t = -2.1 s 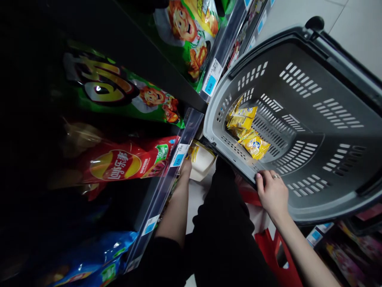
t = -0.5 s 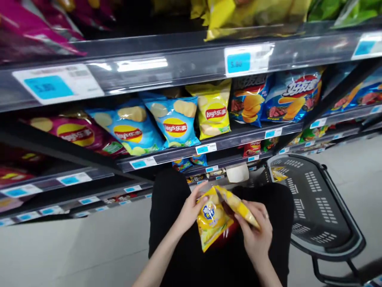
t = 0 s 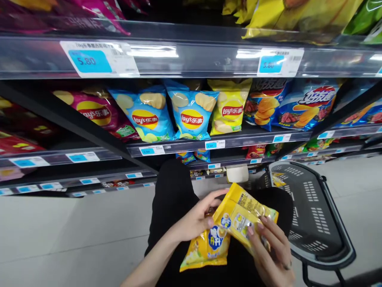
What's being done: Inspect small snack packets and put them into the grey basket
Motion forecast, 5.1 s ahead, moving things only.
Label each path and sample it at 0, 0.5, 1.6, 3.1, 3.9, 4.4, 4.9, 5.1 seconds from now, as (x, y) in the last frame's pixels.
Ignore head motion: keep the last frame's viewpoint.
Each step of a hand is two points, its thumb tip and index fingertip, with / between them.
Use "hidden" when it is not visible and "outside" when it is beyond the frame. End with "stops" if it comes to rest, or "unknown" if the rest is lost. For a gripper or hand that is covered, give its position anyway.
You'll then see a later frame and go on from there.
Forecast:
small yellow snack packet: (245, 218) (248, 209) (265, 221) (264, 225) (319, 206) (297, 197) (282, 191) (282, 191)
small yellow snack packet: (206, 243) (215, 262) (211, 234) (210, 246) hidden hidden (253, 181) (257, 189)
left hand: (218, 220)/(227, 189) (241, 234)/(244, 209) (237, 232)/(237, 211) (231, 219)/(216, 200) unknown
right hand: (255, 237)/(249, 231) (248, 235)/(239, 215) (269, 228)/(264, 227) (262, 228)/(261, 223) (310, 210)/(308, 211) unknown

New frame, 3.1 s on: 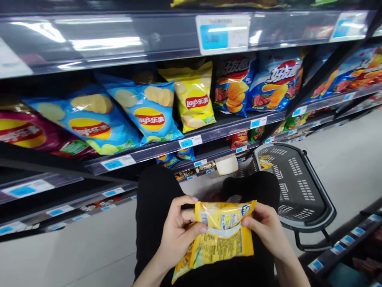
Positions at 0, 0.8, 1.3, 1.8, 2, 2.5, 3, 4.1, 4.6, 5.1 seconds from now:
small yellow snack packet: (224, 232) (301, 181) (283, 176) (269, 173) (269, 173) hidden hidden hidden hidden hidden
small yellow snack packet: (185, 259) hidden hidden (237, 172) (240, 179) (225, 197) (208, 199) (227, 203) (227, 211) (230, 221)
right hand: (242, 222)/(243, 216) (296, 185)/(295, 187) unknown

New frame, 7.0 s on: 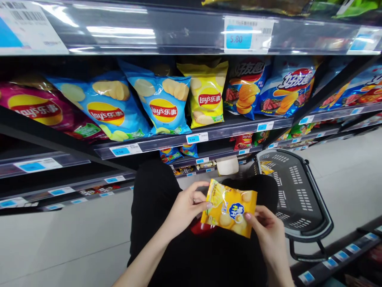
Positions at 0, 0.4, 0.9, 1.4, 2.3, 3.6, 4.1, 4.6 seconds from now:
small yellow snack packet: (230, 208) (222, 208) (229, 220) (237, 218) (288, 199) (260, 188) (260, 188) hidden
left hand: (213, 205)/(211, 186) (209, 203)/(212, 199) (201, 191)/(222, 196) (230, 210)/(232, 204) (221, 179)/(218, 181) unknown
right hand: (244, 213)/(247, 209) (239, 213)/(241, 219) (252, 226)/(246, 222) (262, 227)/(260, 207) (307, 201)/(302, 199) (267, 181)/(264, 185) (279, 178)/(274, 180) (228, 181)/(229, 165)

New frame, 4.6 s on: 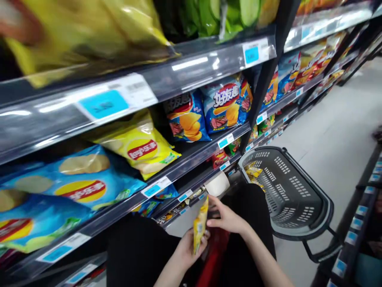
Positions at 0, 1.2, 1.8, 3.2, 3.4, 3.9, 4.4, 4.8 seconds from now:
small yellow snack packet: (201, 224) (192, 238) (194, 240) (198, 231) (199, 233) (203, 240) (200, 242) (201, 233)
left hand: (203, 226)/(203, 223) (185, 239)/(186, 234) (185, 239)/(188, 237) (184, 234)/(190, 232) (185, 235)/(190, 236) (187, 250)/(192, 246) (182, 245)/(189, 241) (184, 243)/(189, 236)
right hand: (210, 221)/(207, 199) (198, 240)/(198, 228) (203, 238)/(200, 227) (206, 223)/(209, 224) (205, 226)/(209, 226) (207, 228)/(213, 232) (205, 234)/(209, 237) (207, 227)/(211, 227)

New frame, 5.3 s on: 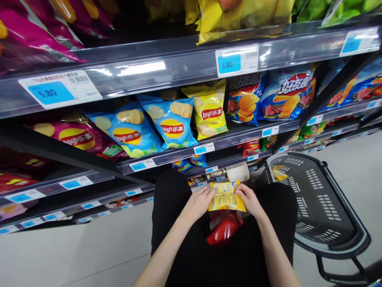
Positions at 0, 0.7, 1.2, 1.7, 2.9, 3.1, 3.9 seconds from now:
left hand: (211, 196)/(215, 197) (215, 198)/(219, 193) (216, 199)/(219, 200) (216, 197)/(218, 196) (221, 198)/(221, 196) (218, 193)/(219, 196) (217, 192)/(215, 189)
right hand: (236, 190)/(238, 196) (239, 189)/(241, 195) (240, 190)/(241, 195) (235, 192)/(236, 197) (235, 193)/(236, 198) (233, 193)/(235, 198) (238, 192)/(241, 179)

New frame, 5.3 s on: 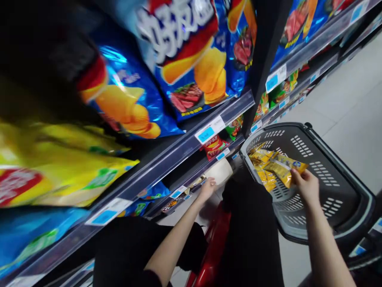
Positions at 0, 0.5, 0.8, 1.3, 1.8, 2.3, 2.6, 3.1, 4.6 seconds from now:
small yellow snack packet: (285, 168) (260, 167) (264, 176) (264, 176) hidden hidden hidden hidden hidden
small yellow snack packet: hidden hidden hidden (210, 197) (151, 286) (168, 261) (174, 264) (175, 276) outside
right hand: (290, 169)/(290, 171) (261, 167)/(263, 169) (267, 172)/(267, 174) (279, 179)/(275, 178) (167, 277)/(168, 253) (180, 254)/(187, 245) (183, 256)/(192, 248) (180, 271)/(195, 262) (178, 279)/(185, 269)

